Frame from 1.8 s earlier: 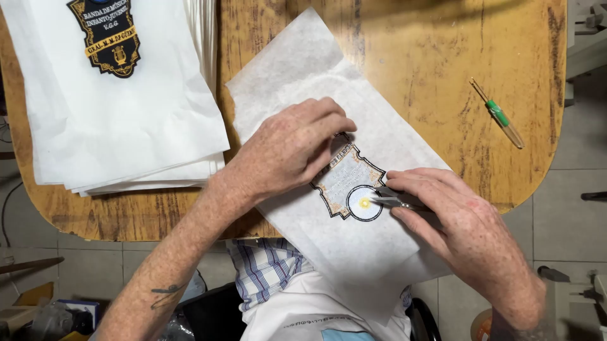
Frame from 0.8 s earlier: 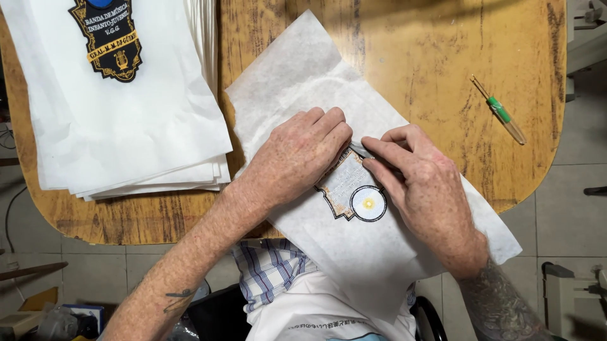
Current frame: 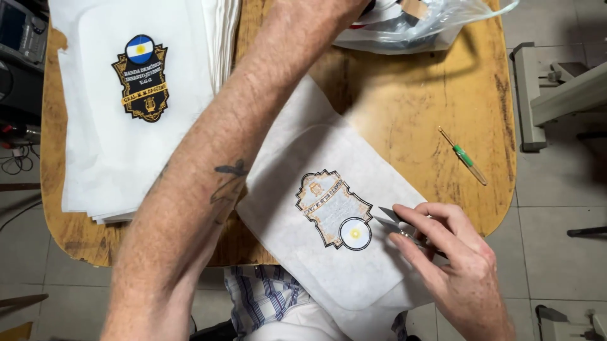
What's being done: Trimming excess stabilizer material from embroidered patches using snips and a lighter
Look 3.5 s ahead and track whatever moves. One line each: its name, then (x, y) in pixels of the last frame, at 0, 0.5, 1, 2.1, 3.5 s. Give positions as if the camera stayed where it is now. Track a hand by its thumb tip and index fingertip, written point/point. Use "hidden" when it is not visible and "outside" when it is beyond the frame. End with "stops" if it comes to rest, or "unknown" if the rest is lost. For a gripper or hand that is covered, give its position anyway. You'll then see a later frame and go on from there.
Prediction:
white stabilizer sheet with embroidered patch: (334, 194) (327, 199) (321, 200) (324, 199) (319, 199)
metal thread snips: (406, 228) (382, 240) (343, 238) (346, 236) (343, 233)
left hand: (376, 49)/(378, 34) (304, 208)/(305, 182) (277, 215)/(302, 195) (292, 203)/(291, 206) (295, 210)/(290, 200)
right hand: (397, 240)/(397, 213) (377, 255)/(375, 226) (343, 253)/(336, 223) (345, 250)/(337, 220) (340, 246)/(333, 220)

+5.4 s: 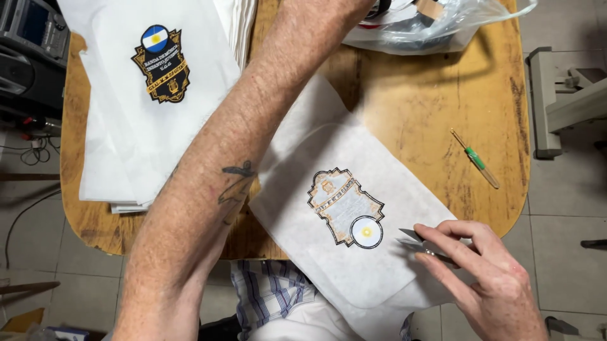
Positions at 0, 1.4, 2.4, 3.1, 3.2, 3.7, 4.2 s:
metal thread snips: (429, 248) (405, 234) (410, 229) (410, 229) (409, 229) (388, 221) (368, 210)
right hand: (423, 260)/(420, 227) (393, 245)/(387, 217) (400, 239)/(393, 212) (400, 240)/(394, 213) (400, 240)/(394, 213) (379, 229)/(379, 207) (361, 217)/(358, 194)

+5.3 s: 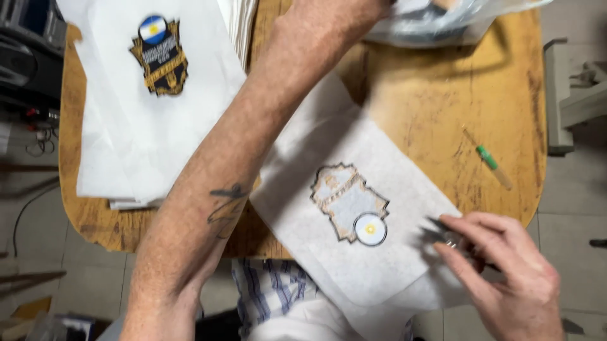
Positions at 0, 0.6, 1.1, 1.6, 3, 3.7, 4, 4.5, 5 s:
white stabilizer sheet with embroidered patch: (347, 193) (347, 190) (343, 189) (343, 187) (357, 184) (349, 186) (351, 187) stops
metal thread snips: (451, 239) (398, 227) (391, 225) (379, 232) (411, 239) (396, 248) (390, 246) (391, 241) (539, 218)
left hand: (409, 60)/(421, 35) (343, 248)/(349, 197) (331, 239)/(347, 231) (347, 229)/(346, 232) (355, 221)/(350, 220) (344, 233)/(344, 232) (355, 231)/(349, 228) (358, 227)/(355, 223) (420, 5)/outside
right hand: (440, 246)/(446, 220) (402, 245)/(411, 209) (400, 244)/(409, 206) (397, 254)/(399, 214) (393, 253)/(398, 230) (383, 259)/(384, 236) (374, 250)/(372, 230) (376, 246)/(374, 230) (465, 218)/(480, 187)

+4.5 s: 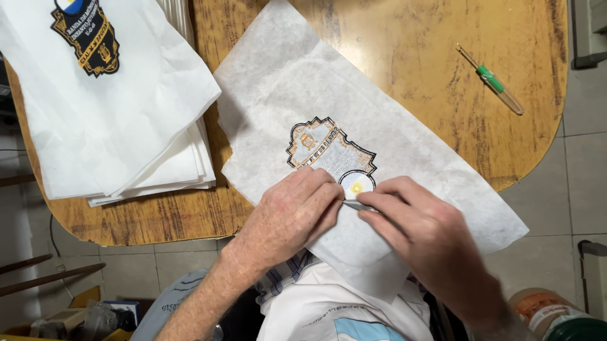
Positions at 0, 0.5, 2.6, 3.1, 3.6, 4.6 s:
white stabilizer sheet with embroidered patch: (336, 150) (334, 150) (309, 127) (285, 144) (221, 162) (272, 186)
metal thread snips: (372, 208) (489, 149) hidden (448, 126) stops
left hand: (340, 196)/(337, 192) outside (168, 158)/(205, 139) (157, 172)/(205, 150) (99, 207)/(160, 177) (174, 296)/(217, 246)
right hand: (363, 215)/(360, 197) (464, 168)/(479, 128) unknown

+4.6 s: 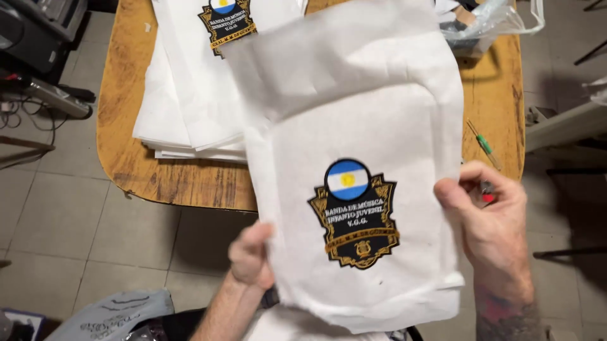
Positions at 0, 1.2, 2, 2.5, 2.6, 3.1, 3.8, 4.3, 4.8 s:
white stabilizer sheet with embroidered patch: (356, 166) (375, 157) (373, 167) (379, 158) (378, 159) (376, 160) (377, 151) stops
metal thread snips: (460, 165) (460, 165) (460, 165) (460, 165) (460, 165) (465, 163) (407, 166) (403, 160) (400, 160)
white lighter: (487, 192) (425, 189) (420, 147) (417, 122) stops
left hand: (272, 225)/(309, 197) (379, 184)/(386, 165) (381, 179)/(382, 173) (389, 158)/(385, 157) (388, 157)/(384, 155) (383, 173)/(380, 158) (370, 165)/(383, 161) stops
right hand: (435, 184)/(448, 197) (405, 185)/(407, 175) (456, 173)/(447, 150) (425, 132)/(431, 117) (451, 146)/(458, 132) (456, 166)/(464, 153) (402, 178)/(400, 153) (400, 171)/(395, 149) (402, 171)/(393, 150)

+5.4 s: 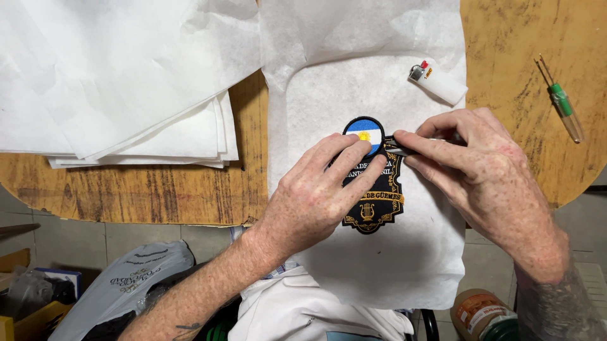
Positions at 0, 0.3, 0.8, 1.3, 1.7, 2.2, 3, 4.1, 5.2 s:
white stabilizer sheet with embroidered patch: (365, 142) (366, 142) (368, 142) (370, 144) (366, 155) (377, 165) (324, 157) (249, 169) hidden
metal thread snips: (408, 152) (409, 151) (417, 152) (451, 148) (492, 105) (539, 131) (514, 189) stops
white lighter: (438, 83) (438, 83) (438, 83) (438, 83) (462, 82) (514, 103) (526, 116) (560, 91) (393, 190)
left hand: (357, 169)/(380, 158) (356, 168)/(380, 158) (356, 170)/(381, 158) (362, 175)/(348, 152) (333, 186)/(258, 130) (315, 197)/(301, 177) (273, 223)/(297, 187) (204, 267)/(247, 209) unknown
right hand: (411, 162)/(397, 132) (409, 160)/(396, 132) (409, 159)/(396, 133) (440, 156)/(443, 115) (458, 95)/(482, 66) (513, 127)/(547, 87) (439, 281)/(397, 246) (551, 106)/(528, 61) (360, 208)/(404, 223)

